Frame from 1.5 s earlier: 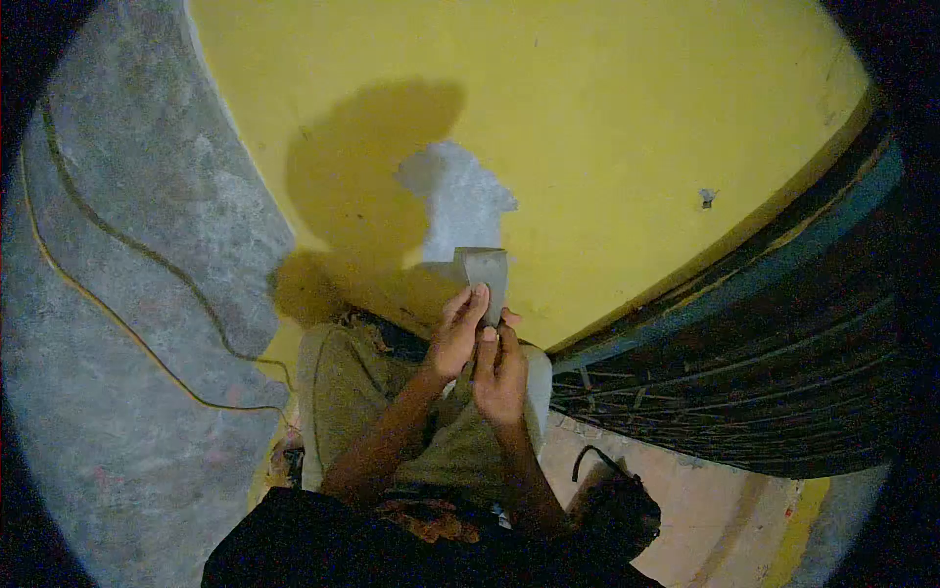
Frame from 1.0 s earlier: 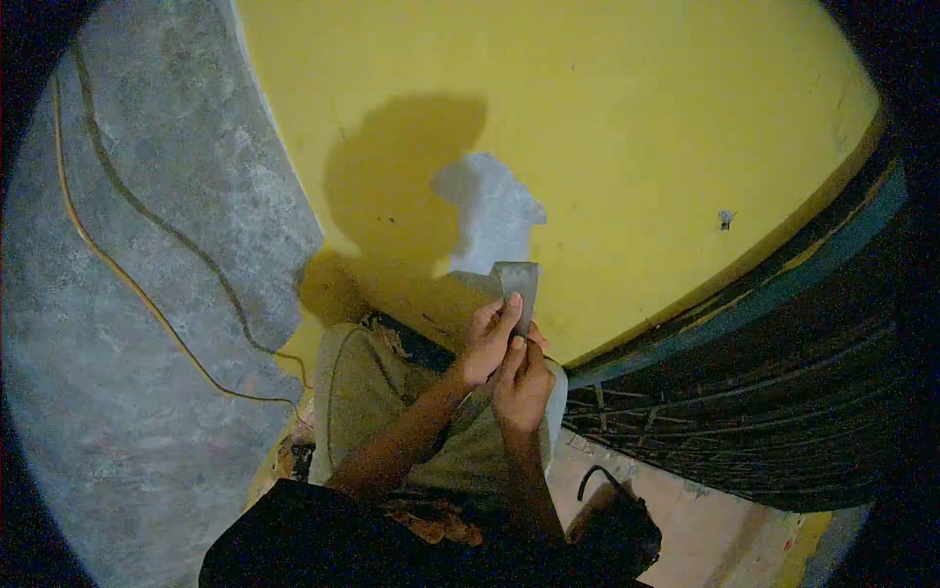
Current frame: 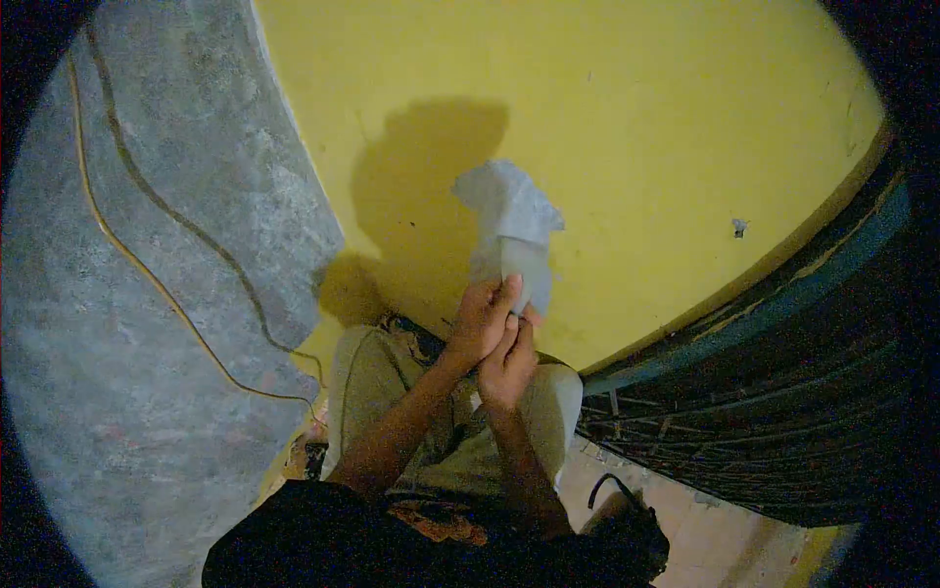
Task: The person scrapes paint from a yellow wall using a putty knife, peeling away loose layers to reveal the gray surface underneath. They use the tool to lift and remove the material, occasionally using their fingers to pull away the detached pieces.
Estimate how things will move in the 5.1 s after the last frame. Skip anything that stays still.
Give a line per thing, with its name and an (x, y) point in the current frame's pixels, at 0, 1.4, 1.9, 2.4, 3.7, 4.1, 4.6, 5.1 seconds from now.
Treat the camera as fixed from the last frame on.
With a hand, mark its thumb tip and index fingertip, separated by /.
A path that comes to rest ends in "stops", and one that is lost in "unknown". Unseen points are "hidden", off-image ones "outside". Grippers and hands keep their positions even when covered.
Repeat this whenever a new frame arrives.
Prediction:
metal putty knife: (517, 288) (516, 296) (530, 286) (524, 307) (494, 225) (530, 307) (540, 311) (523, 283)
left hand: (512, 275)/(515, 296) (514, 290)/(512, 312) (532, 283)/(542, 305) (523, 298)/(533, 312) (478, 210)/(515, 232) (525, 297)/(536, 317) (536, 304)/(541, 325) (517, 273)/(533, 297)
right hand: (506, 317)/(513, 305) (509, 311)/(497, 300) (536, 316)/(535, 314) (511, 337)/(514, 329) (496, 253)/(500, 244) (525, 339)/(523, 332) (536, 342)/(536, 330) (521, 311)/(528, 305)

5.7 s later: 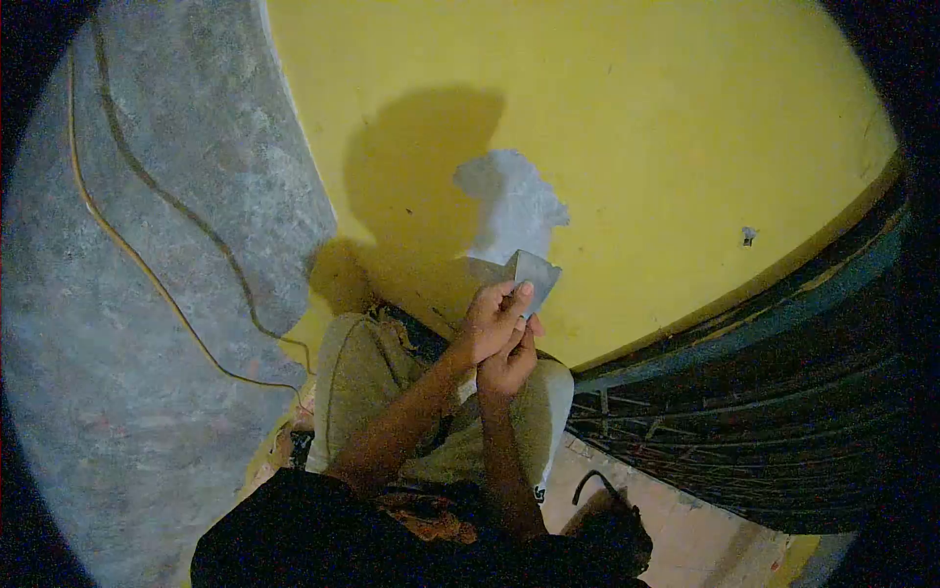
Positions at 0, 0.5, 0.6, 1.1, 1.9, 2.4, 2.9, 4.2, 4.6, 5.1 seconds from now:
metal putty knife: (529, 297) (535, 206) (521, 228) (513, 305) (516, 300) (519, 297) (507, 257) (523, 304) (525, 304) (487, 273)
left hand: (530, 288)/(532, 305) (535, 205)/(558, 235) (510, 214)/(540, 236) (469, 295)/(485, 286) (518, 294)/(525, 306) (525, 285)/(530, 300) (501, 244)/(519, 262) (524, 292)/(533, 311) (530, 280)/(535, 305) (468, 253)/(492, 262)
right hand: (516, 323)/(510, 313) (550, 242)/(548, 238) (538, 267)/(529, 268) (513, 340)/(519, 336) (499, 338)/(503, 327) (512, 327)/(509, 319) (511, 298)/(515, 289) (510, 342)/(511, 333) (518, 333)/(521, 327) (492, 306)/(499, 299)

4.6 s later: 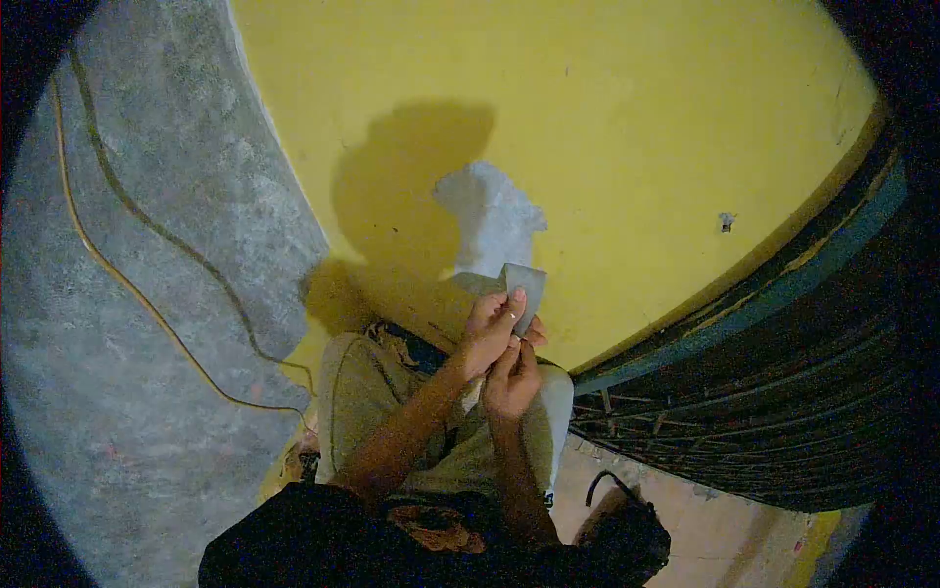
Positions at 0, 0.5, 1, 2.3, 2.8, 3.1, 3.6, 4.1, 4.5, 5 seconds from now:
metal putty knife: (519, 312) (479, 284) (516, 309) (505, 306) (506, 311) (513, 308) (514, 311) (514, 307) (517, 304) (519, 229)
left hand: (521, 288)/(529, 311) (458, 266)/(482, 273) (513, 300)/(524, 304) (473, 317)/(474, 309) (510, 301)/(517, 301) (518, 300)/(524, 308) (518, 299)/(527, 312) (518, 296)/(525, 311) (519, 292)/(526, 305) (519, 213)/(538, 246)
right hand: (515, 341)/(517, 335) (486, 316)/(493, 309) (504, 354)/(502, 349) (500, 342)/(508, 330) (489, 352)/(501, 341) (505, 349)/(506, 338) (511, 346)/(508, 338) (513, 339)/(516, 326) (517, 336)/(522, 326) (534, 268)/(546, 248)

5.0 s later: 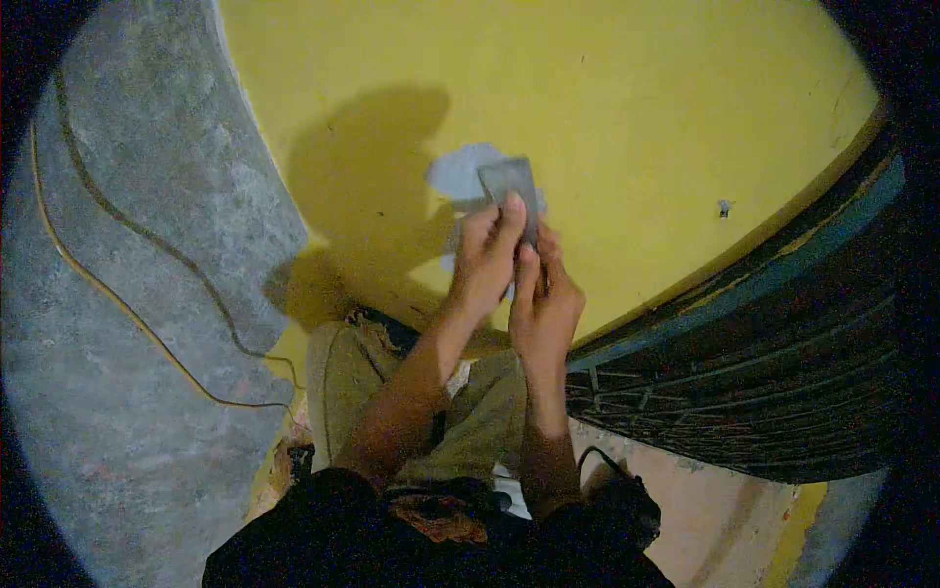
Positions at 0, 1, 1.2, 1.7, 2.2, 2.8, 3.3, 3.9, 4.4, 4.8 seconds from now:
metal putty knife: (519, 215) (511, 292) (514, 293) (510, 287) (514, 281) (480, 255) (504, 289) (510, 290) (517, 230) (482, 269)
left hand: (520, 199)/(537, 231) (512, 284)/(522, 293) (518, 283)/(526, 284) (516, 277)/(522, 291) (520, 264)/(527, 282) (417, 242)/(442, 246) (509, 277)/(509, 270) (517, 274)/(525, 287) (515, 205)/(531, 231) (425, 259)/(450, 260)
right hand: (536, 254)/(545, 234) (509, 334)/(505, 329) (513, 332)/(506, 331) (509, 324)/(504, 318) (517, 313)/(516, 310) (487, 290)/(493, 276) (499, 329)/(512, 319) (509, 322)/(506, 321) (521, 268)/(514, 270) (491, 306)/(502, 292)

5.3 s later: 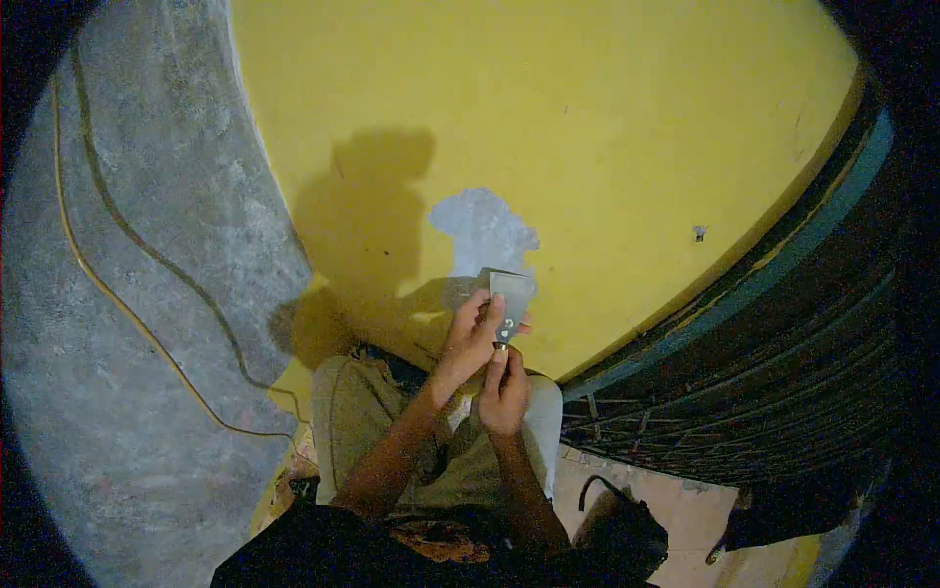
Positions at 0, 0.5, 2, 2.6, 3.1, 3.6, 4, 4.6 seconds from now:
metal putty knife: (505, 320) (509, 320) (506, 312) (505, 253) (506, 313) (506, 305) (511, 294) (466, 319)
left hand: (502, 298)/(510, 307) (511, 300)/(521, 306) (511, 291)/(514, 308) (506, 227)/(517, 255) (505, 305)/(512, 321) (514, 289)/(519, 314) (515, 272)/(522, 299) (444, 306)/(460, 317)
right hand: (495, 355)/(502, 345) (499, 357)/(502, 346) (502, 344)/(499, 340) (512, 285)/(516, 277) (502, 347)/(498, 345) (506, 336)/(503, 327) (516, 326)/(519, 315) (473, 348)/(485, 335)

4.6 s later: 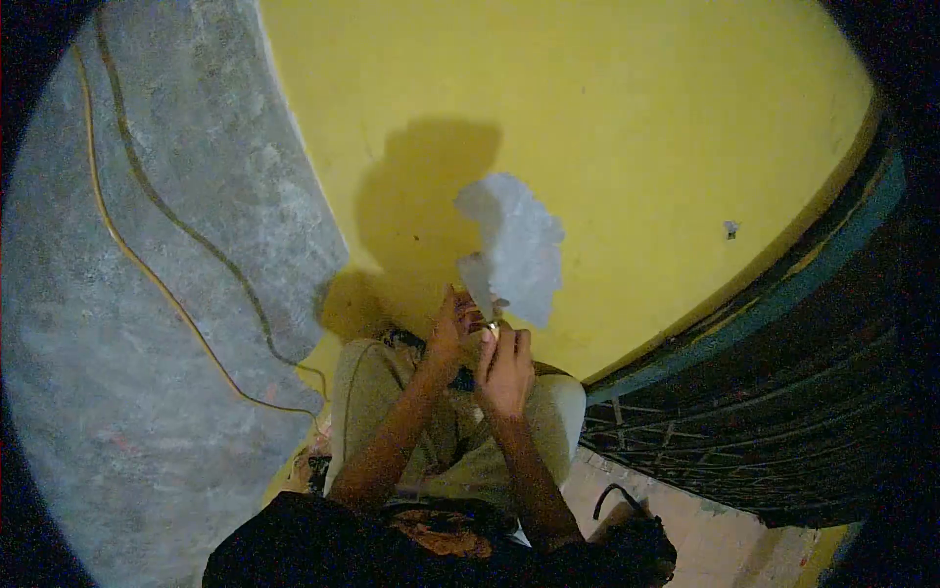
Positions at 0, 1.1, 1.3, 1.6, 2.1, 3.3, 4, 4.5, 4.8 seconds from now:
metal putty knife: (486, 306) (462, 294) (479, 294) (437, 251) (495, 314) (489, 297) (487, 325) (483, 315) (481, 315)
left hand: (467, 292)/(484, 304) (457, 274)/(473, 298) (471, 275)/(493, 301) (419, 237)/(450, 256) (452, 301)/(490, 298) (491, 284)/(505, 300) (476, 312)/(497, 312) (475, 299)/(498, 317) (476, 297)/(495, 318)
right hand: (491, 336)/(505, 324) (450, 327)/(460, 316) (473, 325)/(480, 322) (449, 283)/(456, 281) (492, 351)/(507, 333) (480, 319)/(487, 324) (485, 357)/(499, 343) (478, 342)/(489, 340) (470, 342)/(481, 344)

